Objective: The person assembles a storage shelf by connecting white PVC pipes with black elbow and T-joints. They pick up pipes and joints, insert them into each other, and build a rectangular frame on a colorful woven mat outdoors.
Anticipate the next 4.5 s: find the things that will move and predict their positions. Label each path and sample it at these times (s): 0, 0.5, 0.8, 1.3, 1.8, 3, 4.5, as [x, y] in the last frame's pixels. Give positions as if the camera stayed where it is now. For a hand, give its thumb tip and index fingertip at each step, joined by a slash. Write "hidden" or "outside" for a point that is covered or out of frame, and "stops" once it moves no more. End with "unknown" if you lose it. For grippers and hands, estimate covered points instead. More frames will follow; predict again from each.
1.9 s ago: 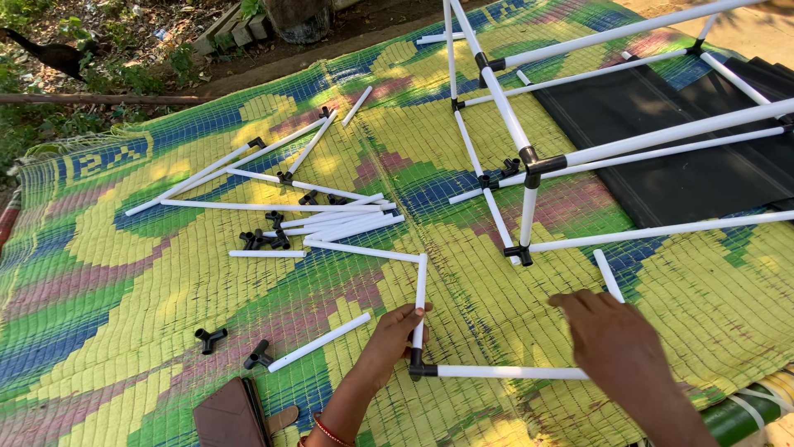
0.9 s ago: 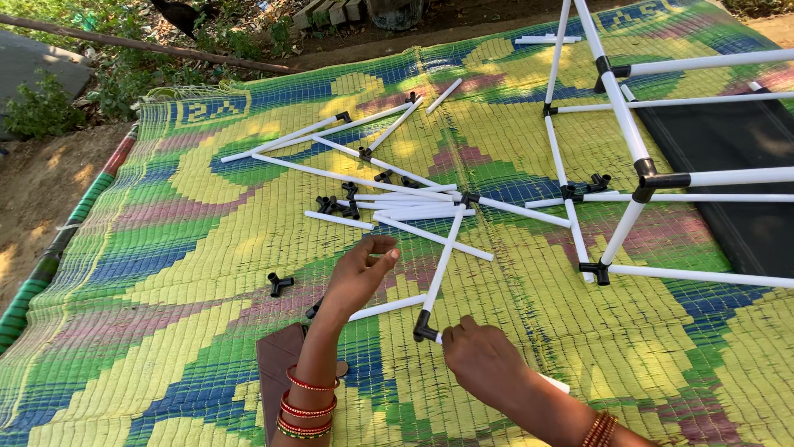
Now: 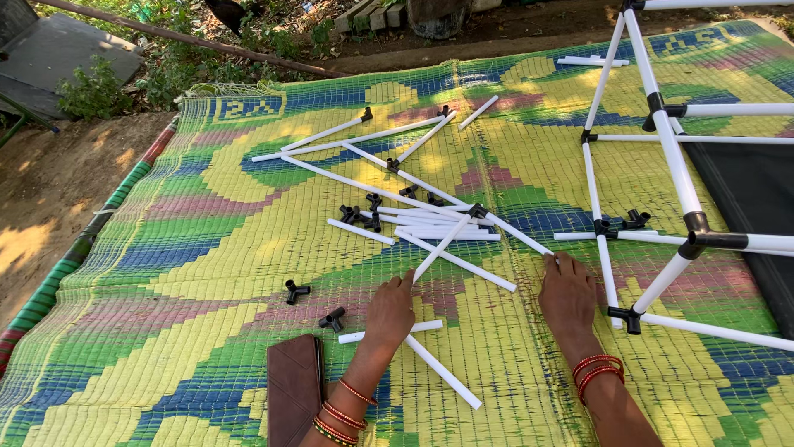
white pipe frame with black corner joints: [443, 246] [440, 249] [435, 254] [430, 262] [430, 262] [442, 258] [447, 272]
black three-way joint: [295, 291] [295, 291] [295, 291] [302, 303] [535, 366] [537, 366] [561, 411]
left hand: [403, 304]/[408, 270] [403, 306]/[407, 272] [403, 299]/[402, 271] [299, 302]/[295, 288] [521, 356]/[525, 349] [470, 375]/[472, 362] [516, 406]/[530, 395]
right hand: [547, 275]/[552, 255] [561, 268]/[563, 257] [554, 267]/[569, 244] [542, 315]/[549, 281] [535, 375]/[525, 339] [538, 387]/[528, 360] [564, 365]/[542, 347]

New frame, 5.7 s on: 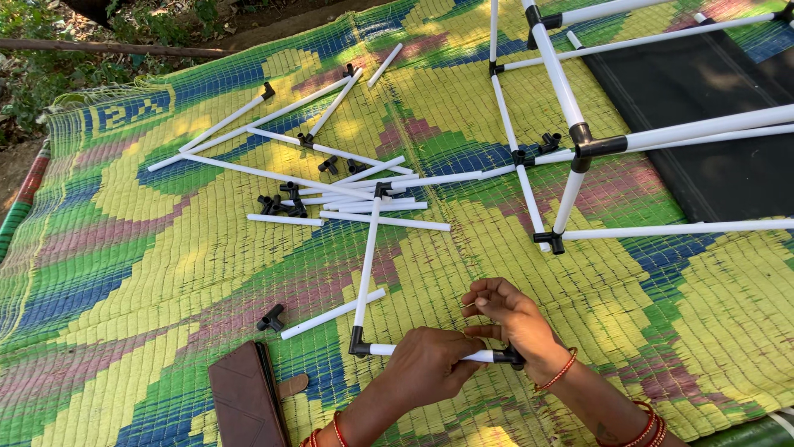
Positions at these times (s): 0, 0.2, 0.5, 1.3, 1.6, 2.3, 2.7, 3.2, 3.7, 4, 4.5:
black three-way joint: [510, 356] [508, 359] [511, 366] [508, 386] [508, 386] [508, 386] [508, 386] [508, 386] [508, 386] [508, 386] [454, 412]
black three-way joint: [270, 319] [270, 319] [270, 319] [270, 319] [270, 319] [270, 319] [281, 327] [433, 297] [522, 281] [524, 285] [539, 271]
left hand: [476, 370]/[480, 355] [481, 371]/[482, 359] [484, 376]/[486, 369] [349, 226]/[352, 211] [334, 230]/[342, 210] [248, 254]/[240, 238] [288, 346]/[291, 321] [431, 312]/[430, 269] [514, 275]/[513, 247] [470, 219]/[460, 197] [459, 213]/[460, 204]
right hand: [485, 305]/[477, 296] [487, 292]/[476, 295] [472, 308]/[468, 313] [483, 332]/[484, 322] [487, 333]/[486, 324] [482, 335]/[481, 323] [483, 335]/[480, 321] [489, 325]/[477, 278] [517, 294]/[510, 273] [523, 297]/[520, 271] [528, 279]/[522, 263]

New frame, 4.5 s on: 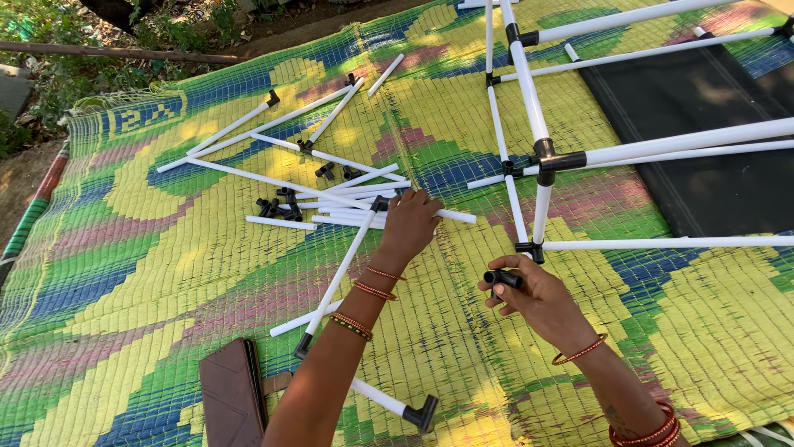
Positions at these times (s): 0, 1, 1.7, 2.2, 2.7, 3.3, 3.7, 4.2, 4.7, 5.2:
white pipe frame with black corner joints: [341, 271] [320, 288] [324, 288] [338, 268] [382, 244] [398, 241] [412, 252] [396, 279] [407, 259] [410, 249]
black three-way joint: [422, 415] hidden hidden hidden hidden hidden hidden outside [329, 411] [326, 387]
black three-way joint: [502, 278] [490, 268] [491, 268] [497, 281] [541, 314] [556, 311] [577, 345] [553, 376] [542, 379] [541, 372]
left hand: [438, 219]/[440, 209] [437, 247]/[439, 233] [438, 245]/[440, 234] [445, 256]/[451, 245] [489, 291]/[494, 272] [517, 295]/[515, 281] [544, 308]/[549, 287] [350, 310]/[338, 299] [331, 315]/[321, 312] [291, 292]/[271, 265]
right hand: [495, 286]/[492, 270] [492, 280]/[497, 263] [496, 278]/[493, 254] [506, 295]/[487, 260] [544, 259]/[512, 245] [587, 243]/[546, 263] [538, 241]/[523, 250] [518, 313]/[526, 287] [523, 315]/[536, 303] [517, 316]/[537, 308]

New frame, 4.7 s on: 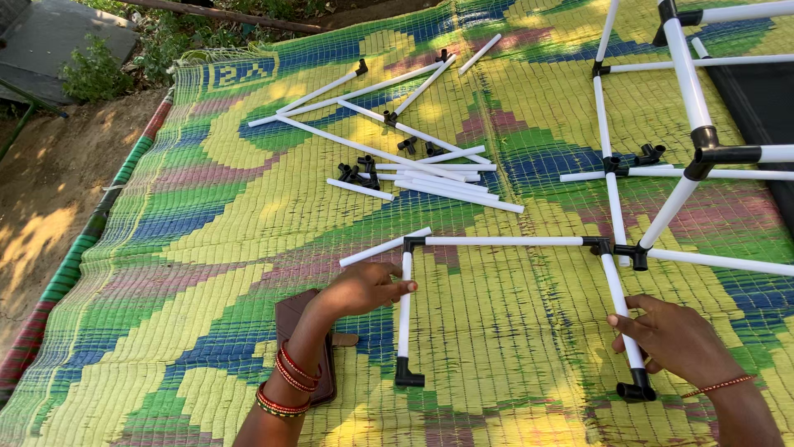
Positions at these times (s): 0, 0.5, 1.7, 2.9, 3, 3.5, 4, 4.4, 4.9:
white pipe frame with black corner joints: [504, 241] [501, 232] [530, 226] [519, 223] [516, 224] [514, 225] [524, 224] [503, 210] [500, 199]
black three-way joint: [407, 375] [399, 351] [420, 345] [418, 341] [416, 343] [417, 348] [433, 358] [421, 353] [411, 336]
black three-way joint: [638, 389] [622, 383] [623, 377] [627, 369] [628, 369] [637, 368] [636, 352] [636, 337] [640, 328]
long white pipe: [459, 196] [459, 196] [505, 220] [514, 359] [514, 357] [521, 358] [524, 355] [520, 339] [531, 334]
left hand: [417, 283]/[401, 280] [368, 257]/[351, 228] [490, 231]/[495, 219] [521, 367]/[518, 354] [521, 365]/[517, 352] [530, 366]/[529, 351] [444, 320]/[453, 302] [411, 361]/[421, 327] [415, 336]/[416, 321]
right hand: [613, 320]/[625, 311] [603, 320]/[623, 316] [631, 309]/[634, 291] [607, 287]/[615, 282] [606, 286]/[608, 284] [608, 286]/[602, 293] [573, 320]/[579, 292] [471, 351]/[447, 325] [469, 342]/[454, 319]

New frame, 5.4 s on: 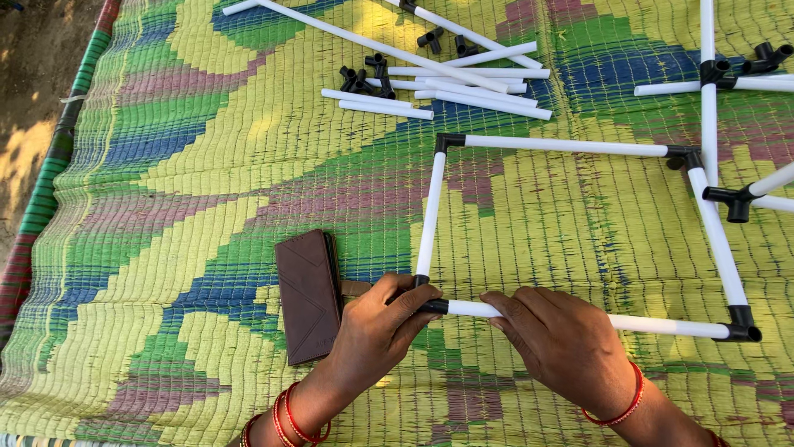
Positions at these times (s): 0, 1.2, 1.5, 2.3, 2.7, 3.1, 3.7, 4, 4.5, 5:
white pipe frame with black corner joints: [566, 145] [584, 147] [577, 141] [580, 123] [597, 124] [650, 143] [626, 145] [620, 144] [601, 167] [561, 201]
black three-way joint: [432, 303] [446, 312] [434, 313] [455, 306] [447, 300] [482, 305] [431, 311] [435, 315] [424, 336] [331, 282]
black three-way joint: [742, 328] [745, 334] [735, 331] [739, 304] [757, 308] [767, 342] [688, 349] [676, 357] [685, 354] [679, 337]
long white pipe: [587, 319] [594, 328] [585, 328] [595, 308] [603, 303] [610, 327] [546, 334] [546, 339] [538, 346] [493, 305]
left hand: [436, 316]/[435, 288] [461, 323]/[450, 284] [436, 257]/[419, 220] [453, 222]/[470, 239] [458, 225]/[463, 222] [616, 313]/[608, 259] [671, 351]/[646, 352] [674, 356]/[660, 357] [666, 380]/[632, 360] [506, 330]/[509, 306]
right hand: [494, 325]/[488, 295] [495, 333]/[492, 306] [490, 334]/[487, 309] [489, 312]/[491, 295] [517, 304]/[520, 278] [770, 243]/[783, 272] [678, 274]/[662, 295] [675, 269]/[675, 308] [670, 271]/[655, 286] [695, 272]/[665, 290]

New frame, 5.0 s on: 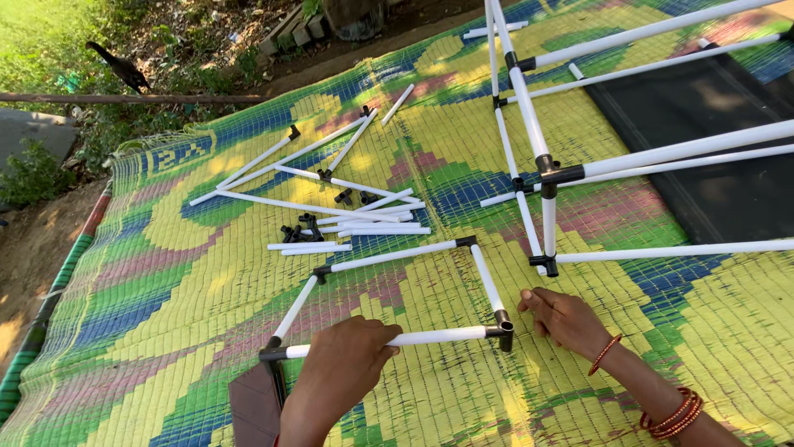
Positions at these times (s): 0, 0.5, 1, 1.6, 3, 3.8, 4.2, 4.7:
white pipe frame with black corner joints: [393, 256] [393, 44] outside outside [406, 200] [417, 244] stops
black three-way joint: [272, 351] [223, 287] [558, 204] [372, 242] [331, 360] [336, 371] [341, 367] [341, 367]
black three-way joint: [502, 330] [659, 141] outside [768, 176] [555, 340] [536, 341] stops
long white pipe: [387, 340] [414, 223] outside [548, 217] [443, 352] stops
left hand: [393, 351]/[396, 337] [416, 241]/[413, 208] [765, 190]/outside [541, 232]/[577, 187] [449, 359]/[432, 357] [444, 360]/[432, 358] [468, 280]/[437, 242] [505, 258]/[485, 225]
right hand: [527, 295]/[524, 315] [506, 335]/[513, 334] [522, 354]/[526, 345] [652, 228]/[617, 233] [555, 322]/[551, 314] [558, 305]/[552, 303] [552, 306]/[550, 304] [538, 321]/[531, 295]

